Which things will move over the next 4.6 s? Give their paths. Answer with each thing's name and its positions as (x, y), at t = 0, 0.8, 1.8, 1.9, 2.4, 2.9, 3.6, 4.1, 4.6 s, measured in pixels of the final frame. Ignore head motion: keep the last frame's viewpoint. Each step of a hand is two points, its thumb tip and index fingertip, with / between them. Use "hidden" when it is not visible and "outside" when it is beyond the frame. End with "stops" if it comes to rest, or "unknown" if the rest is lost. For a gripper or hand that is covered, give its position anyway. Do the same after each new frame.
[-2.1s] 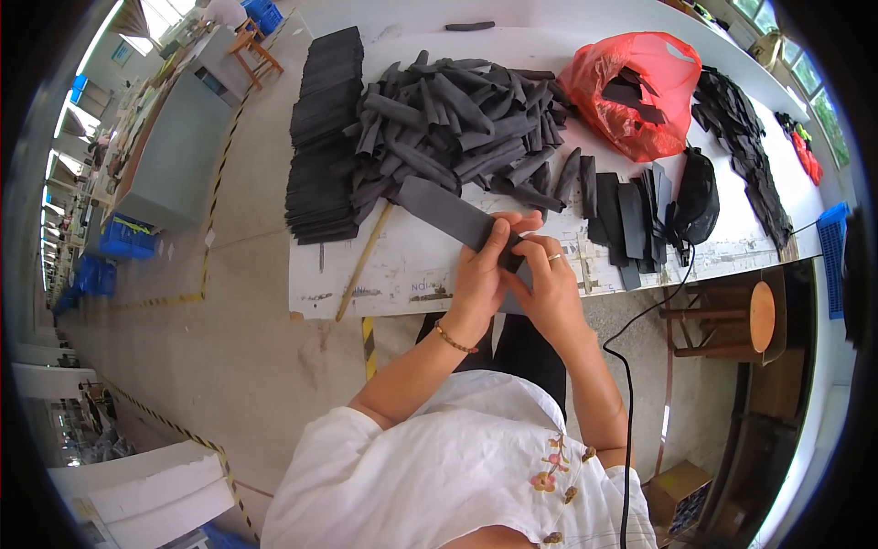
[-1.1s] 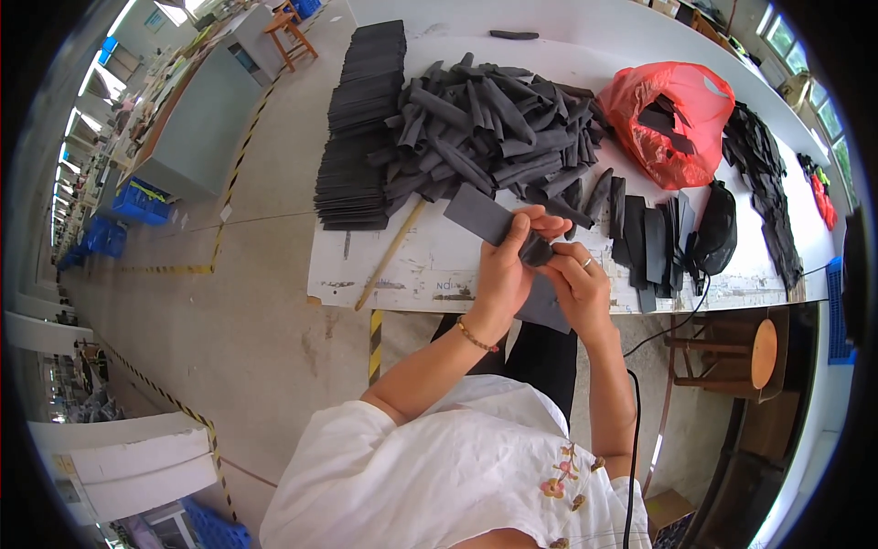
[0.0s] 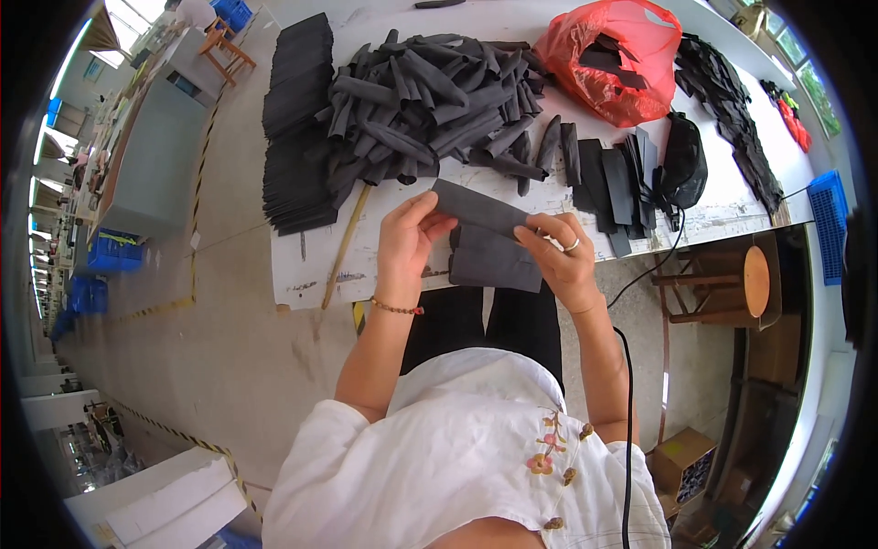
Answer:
grey fabric sleeve: (480, 210) (500, 239) stops
grey fabric sleeve: hidden hidden (482, 191) (475, 186) (446, 175) (455, 178) (423, 179) (432, 193) (447, 194)
flat black insert strip: hidden (590, 180) (592, 183) (594, 187) (547, 225) (523, 216) (502, 226) (499, 227) hidden
left hand: (426, 191)/(437, 196) (456, 212)/(451, 208) (487, 193)/(491, 190) (481, 188)/(486, 185) (455, 175)/(458, 168) (464, 183)/(469, 171) (479, 183)/(496, 180) (485, 193)/(502, 189) (453, 175)/(476, 166)
right hand: (531, 243)/(525, 231) (550, 241)/(555, 238) (596, 199)/(598, 202) (597, 202)/(600, 203) (538, 246)/(557, 223) (533, 234)/(530, 209) (510, 253)/(524, 218) (500, 247)/(508, 225) (502, 235)/(511, 227)

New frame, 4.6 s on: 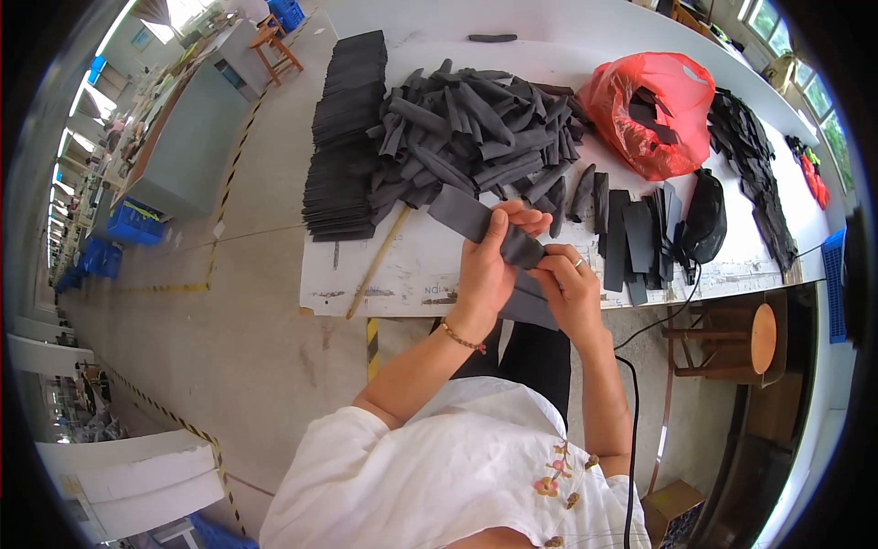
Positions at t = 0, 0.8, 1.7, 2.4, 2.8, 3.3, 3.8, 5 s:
grey fabric sleeve: (484, 226) (479, 226) (496, 237) (500, 232) (508, 240) (527, 274) stops
grey fabric sleeve: (546, 183) (546, 183) (546, 183) (546, 183) (546, 183) (546, 183) (540, 174) (484, 197)
flat black insert strip: (616, 240) (616, 240) (616, 240) (616, 240) (616, 240) (616, 240) (617, 231) (574, 260)
left hand: (498, 211)/(519, 205) (490, 210)/(516, 204) (451, 215)/(458, 205) (438, 201)/(451, 195) (463, 226)/(469, 231) (495, 261)/(483, 252) (540, 191)/(529, 183) (499, 193)/(506, 195)
right hand: (534, 272)/(543, 266) (520, 258)/(530, 253) (539, 251)/(543, 253) (541, 267)/(542, 254) (564, 259)/(562, 248) (566, 288)/(571, 284) (597, 256)/(609, 257) (559, 276)/(577, 259)

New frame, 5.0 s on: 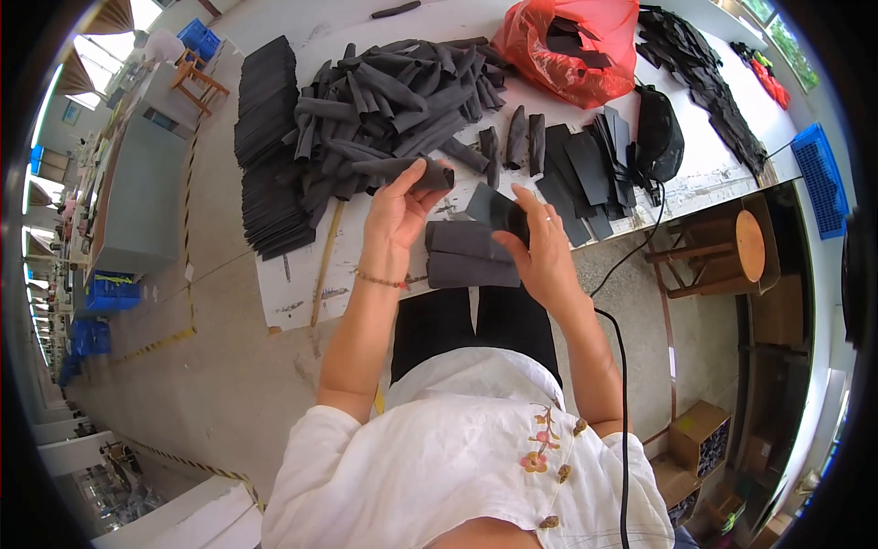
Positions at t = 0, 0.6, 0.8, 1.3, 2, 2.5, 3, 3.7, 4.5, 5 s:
grey fabric sleeve: (405, 172) (415, 174) (411, 176) (376, 170) (359, 181) (391, 201) (399, 204) (411, 208) (407, 202) (427, 200)
flat black insert strip: (499, 213) (488, 192) (483, 190) (450, 210) (442, 216) (445, 227) (452, 237) hidden hidden hidden
left hand: (418, 162)/(427, 163) (433, 174)/(440, 160) (432, 176)/(436, 158) (433, 173)/(444, 159) (408, 170)/(427, 169) (441, 194)/(469, 198) (403, 169)/(420, 177) (424, 183)/(443, 178) (395, 177)/(420, 160) (402, 176)/(432, 159)
right hand: (499, 231)/(514, 209) (503, 205)/(497, 190) (500, 204)/(492, 189) (473, 237)/(480, 196) (481, 246)/(486, 238) (470, 245)/(472, 227) (480, 259)/(486, 253) (473, 239)/(476, 231) (471, 214)/(476, 216) (480, 210)/(483, 207)

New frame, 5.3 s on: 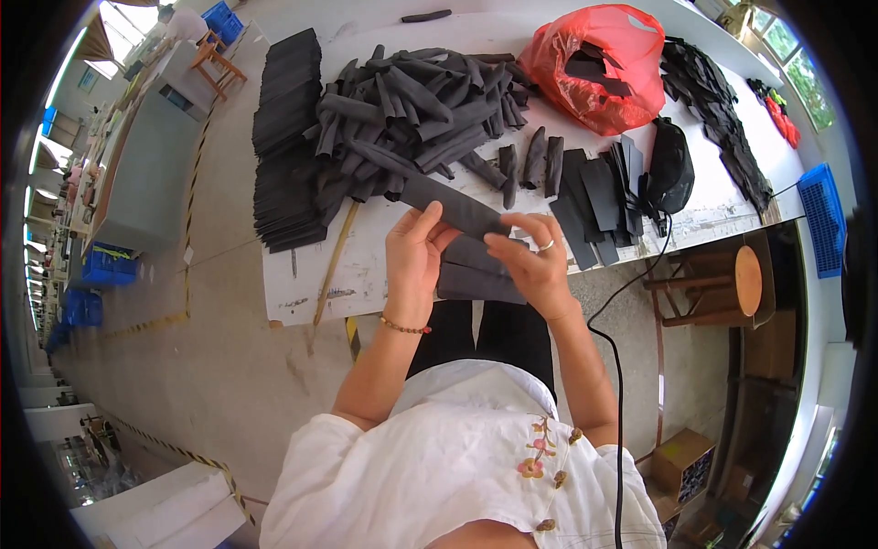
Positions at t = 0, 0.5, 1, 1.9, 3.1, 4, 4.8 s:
grey fabric sleeve: (456, 207) (471, 220) (469, 216) (500, 255) stops
grey fabric sleeve: (483, 170) (483, 170) (483, 170) (483, 170) (493, 164) (472, 195) (460, 186)
flat black insert strip: (573, 233) (573, 233) (573, 233) (573, 233) (546, 249) (539, 221) (515, 222)
left hand: (432, 201)/(440, 204) (450, 215)/(453, 209) (442, 210)/(446, 210) (463, 193)/(458, 205) (496, 178)/(507, 171) (473, 192)/(484, 186) (466, 185)/(470, 184)
right hand: (498, 246)/(498, 229) (523, 228)/(511, 234) (519, 231)/(511, 230) (567, 245)/(577, 241) (540, 270)/(571, 249) (529, 240)/(539, 219) (527, 239)/(528, 218)

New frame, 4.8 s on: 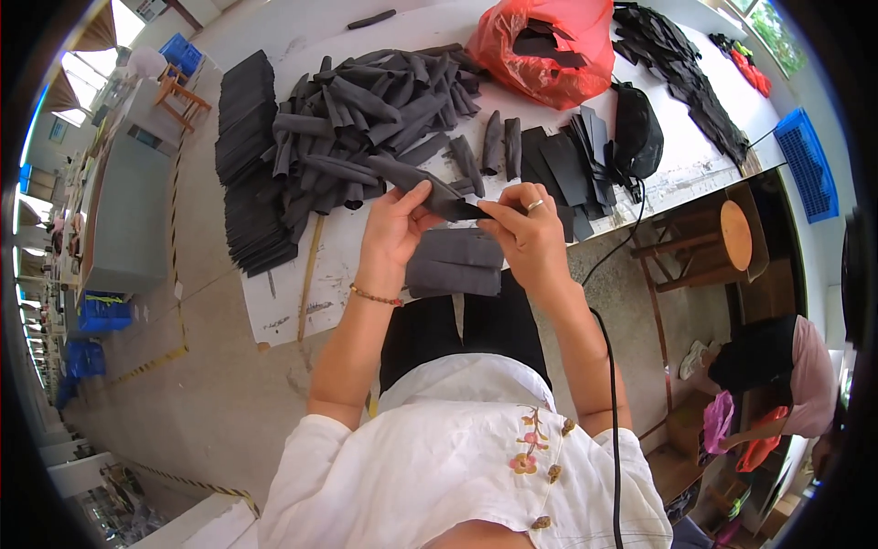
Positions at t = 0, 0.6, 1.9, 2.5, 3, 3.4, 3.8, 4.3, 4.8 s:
grey fabric sleeve: (416, 184) (411, 180) (405, 188) (409, 201) (412, 206) (410, 200) (430, 205) (436, 220) (464, 216)
flat black insert strip: (475, 211) (486, 208) (447, 215) hidden hidden hidden hidden hidden hidden
left hand: (422, 182)/(426, 179) (436, 193)/(427, 170) (419, 185)/(442, 178) (423, 188)/(442, 178) (431, 193)/(449, 183) (420, 182)/(443, 169) (414, 184)/(436, 171) (382, 185)/(391, 177) (417, 169)/(426, 167)
right hand: (488, 227)/(485, 206) (477, 223)/(482, 189) (472, 253)/(479, 243) (475, 244)/(480, 237) (477, 239)/(480, 231) (468, 229)/(474, 224) (486, 212)/(489, 210) (485, 225)/(489, 222) (516, 225)/(517, 224)

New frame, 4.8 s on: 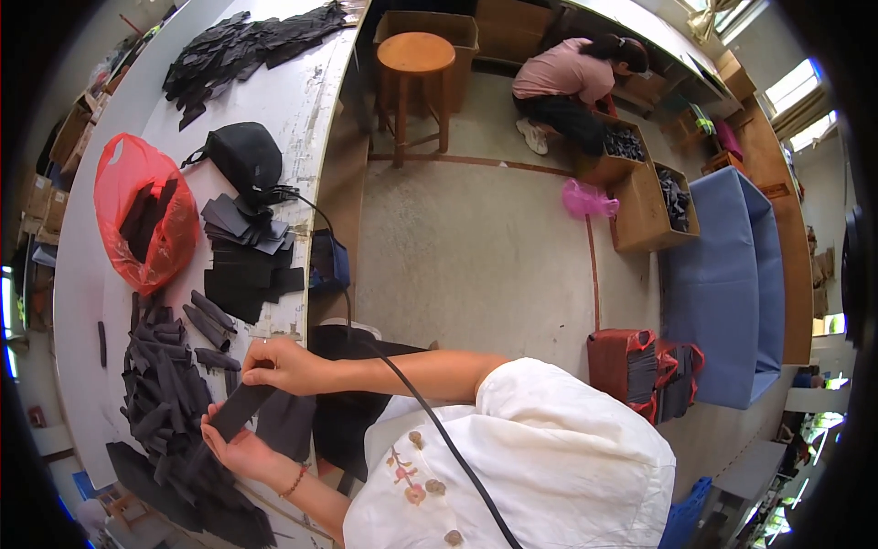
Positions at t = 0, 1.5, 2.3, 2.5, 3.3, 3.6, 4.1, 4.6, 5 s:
right hand: (250, 381)/(252, 376) (248, 367)/(251, 366) (245, 380)/(248, 379) (244, 381)/(246, 380) (248, 381)/(250, 379) (247, 381)/(250, 380) (247, 384)/(248, 383) (246, 383)/(248, 382) (243, 359)/(243, 360)

